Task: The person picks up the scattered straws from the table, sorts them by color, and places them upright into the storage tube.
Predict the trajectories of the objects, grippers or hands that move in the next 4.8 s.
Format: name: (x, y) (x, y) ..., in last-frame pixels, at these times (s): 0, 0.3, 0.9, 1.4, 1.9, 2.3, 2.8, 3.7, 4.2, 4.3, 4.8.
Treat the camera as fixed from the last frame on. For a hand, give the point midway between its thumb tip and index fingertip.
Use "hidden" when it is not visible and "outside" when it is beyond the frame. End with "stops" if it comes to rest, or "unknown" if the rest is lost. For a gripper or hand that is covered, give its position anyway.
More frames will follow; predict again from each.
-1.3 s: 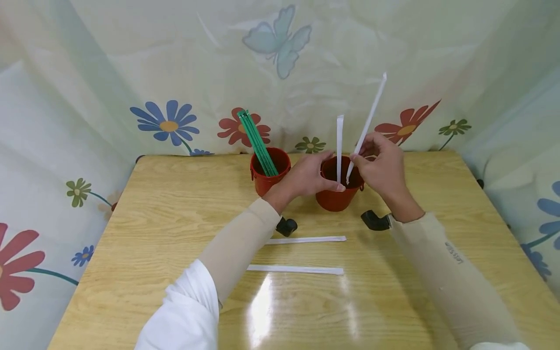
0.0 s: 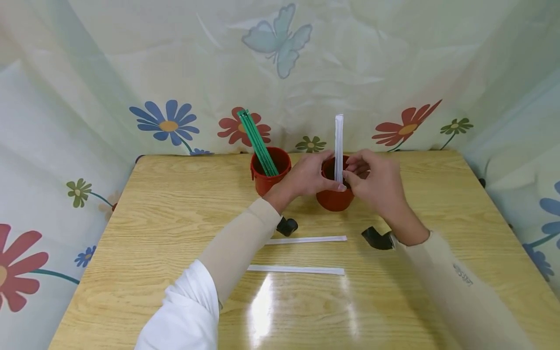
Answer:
white paper-wrapped straw: (293, 269) (293, 269) (292, 269) (291, 279) (302, 261) (361, 162) (379, 106) (354, 135) (356, 138) (353, 143) (344, 150)
right hand: (357, 171) (325, 235) (319, 272) (330, 276) (344, 260) (369, 192) (378, 142) (365, 156) (366, 160) (366, 159) (352, 184)

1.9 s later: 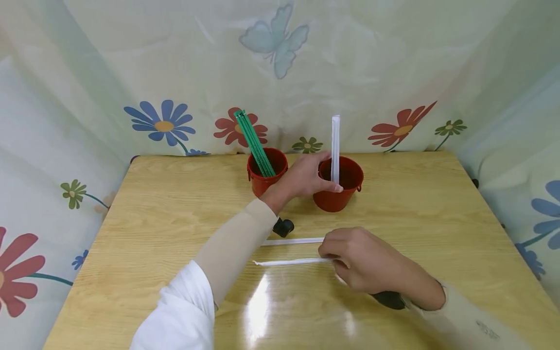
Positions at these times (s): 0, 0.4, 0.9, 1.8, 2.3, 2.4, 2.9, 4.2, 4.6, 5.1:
white paper-wrapped straw: (299, 262) (358, 163) (376, 107) (350, 136) (352, 139) (349, 144) (341, 151) stops
white paper-wrapped straw: (297, 241) (297, 241) (297, 241) (297, 241) (297, 241) (297, 241) (297, 241) (299, 256) (309, 252) (332, 215)
right hand: (341, 260) (366, 192) (375, 142) (361, 157) (363, 160) (362, 160) (348, 184) (329, 253) (350, 249) (361, 228)

